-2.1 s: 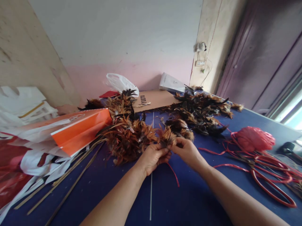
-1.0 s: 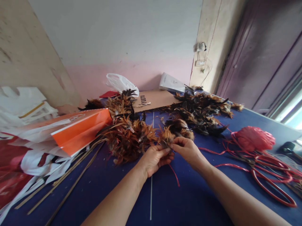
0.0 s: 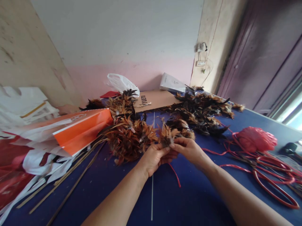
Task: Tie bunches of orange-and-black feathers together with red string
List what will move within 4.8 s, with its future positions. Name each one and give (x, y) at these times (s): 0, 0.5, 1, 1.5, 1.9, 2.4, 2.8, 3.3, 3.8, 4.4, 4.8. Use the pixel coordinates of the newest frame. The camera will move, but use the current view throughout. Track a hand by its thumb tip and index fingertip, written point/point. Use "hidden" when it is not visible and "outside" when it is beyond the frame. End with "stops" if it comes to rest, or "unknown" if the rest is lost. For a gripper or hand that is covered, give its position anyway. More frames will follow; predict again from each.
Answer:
small bunch of orange-and-black feathers: (168, 137) (170, 138) (175, 135) (151, 126) (148, 127) (145, 128) (152, 131) (161, 133) (166, 134) (165, 134) (161, 133)
short piece of red string: (175, 173) (175, 173) (175, 173) (175, 173) (175, 173) (166, 144) (166, 141) (168, 163) (169, 163) (171, 167) (172, 160)
left hand: (172, 147)/(174, 149) (175, 151)/(175, 156) (173, 149)/(175, 155) (159, 136)/(161, 138) (156, 134)/(157, 136) (153, 134)/(154, 135) (162, 139)/(163, 139) (167, 141)/(170, 142) (170, 143)/(173, 143) (169, 144)/(172, 145) (166, 142)/(167, 145)
right hand: (172, 146)/(171, 147) (172, 150)/(171, 150) (172, 144)/(172, 147) (168, 156)/(170, 157) (173, 150)/(172, 153) (174, 150)/(173, 152) (173, 149)/(172, 151) (172, 143)/(171, 145) (173, 143)/(171, 144) (173, 146)/(171, 147) (176, 141)/(176, 144)

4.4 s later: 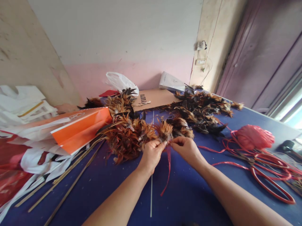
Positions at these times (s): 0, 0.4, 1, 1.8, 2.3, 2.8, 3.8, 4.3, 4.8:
small bunch of orange-and-black feathers: (164, 132) (160, 131) (158, 134) (150, 128) (154, 130) (149, 125) (164, 131) (170, 134) (167, 135)
short piece of red string: (169, 164) (171, 158) (176, 146) (169, 138) (172, 146) (170, 145) (171, 146) (168, 150) (167, 148)
left hand: (168, 142)/(171, 144) (165, 140)/(166, 143) (158, 143)/(157, 149) (157, 135)/(158, 136) (158, 138)/(161, 138) (154, 136)/(157, 135) (167, 142)/(167, 147) (171, 144)/(169, 151) (167, 145)/(166, 151)
right hand: (172, 144)/(170, 145) (175, 139)/(175, 142) (228, 121)/(232, 120) (186, 129)/(188, 132) (181, 133)/(184, 138) (181, 132)/(183, 138) (175, 148)/(173, 144) (175, 143)/(175, 147) (174, 147)/(173, 149)

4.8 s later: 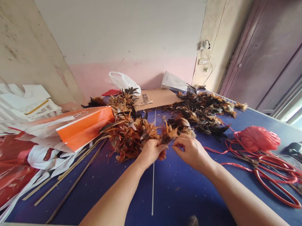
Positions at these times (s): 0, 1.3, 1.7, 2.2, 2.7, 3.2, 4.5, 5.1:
small bunch of orange-and-black feathers: (168, 134) (191, 156) (172, 131) (176, 134) (191, 159) (167, 129) (187, 163) (169, 136)
short piece of red string: (169, 148) (174, 153) (168, 144) (166, 147) (176, 154) (168, 145) (157, 145) (170, 148)
left hand: (169, 144)/(168, 151) (179, 152)/(175, 162) (170, 141)/(169, 149) (168, 148)/(168, 155) (179, 157)/(178, 166) (171, 141)/(170, 147) (181, 163)/(178, 169) (171, 145)/(173, 148)
right hand: (176, 146)/(175, 149) (177, 144)/(177, 149) (172, 146)/(173, 151) (171, 148)/(171, 154) (178, 149)/(180, 153) (173, 145)/(171, 149) (179, 154)/(181, 157) (175, 145)/(174, 149)

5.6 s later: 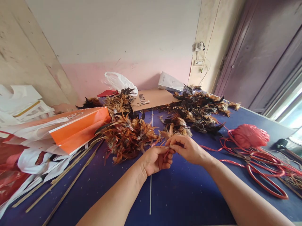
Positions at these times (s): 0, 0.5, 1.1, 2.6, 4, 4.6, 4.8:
small bunch of orange-and-black feathers: (169, 134) (175, 140) (173, 152) (168, 157) (171, 157) (170, 154) (170, 154)
short piece of red string: (166, 151) (168, 147) (169, 146) (167, 145) (168, 150) (166, 148) (167, 147)
left hand: (169, 148)/(173, 152) (170, 147)/(170, 146) (172, 147)/(172, 148) (175, 152)/(174, 155) (172, 155)/(171, 154) (166, 149)/(170, 150) (166, 149)/(171, 150)
right hand: (173, 147)/(171, 150) (174, 146)/(173, 148) (172, 149)/(173, 151) (169, 146)/(171, 148) (175, 153)/(169, 152) (171, 151)/(167, 153) (173, 149)/(169, 150)

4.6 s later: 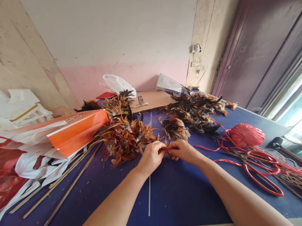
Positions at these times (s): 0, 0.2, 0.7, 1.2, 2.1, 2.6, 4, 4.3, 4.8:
small bunch of orange-and-black feathers: (168, 155) (168, 155) (168, 155) (168, 153) (174, 156) (177, 155) (176, 130) stops
left hand: (165, 150)/(169, 151) (164, 150)/(169, 151) (163, 150)/(167, 150) (164, 148)/(166, 149) (158, 144)/(157, 146) (159, 146)/(159, 149) (159, 142)/(164, 141) (159, 143)/(163, 142) (146, 131)/(149, 134)
right hand: (169, 152)/(166, 154) (171, 150)/(167, 151) (170, 150)/(168, 151) (171, 149)/(169, 151) (171, 148)/(171, 150) (175, 146)/(175, 148) (183, 134)/(181, 135) (183, 136)/(182, 136) (174, 140)/(172, 142)

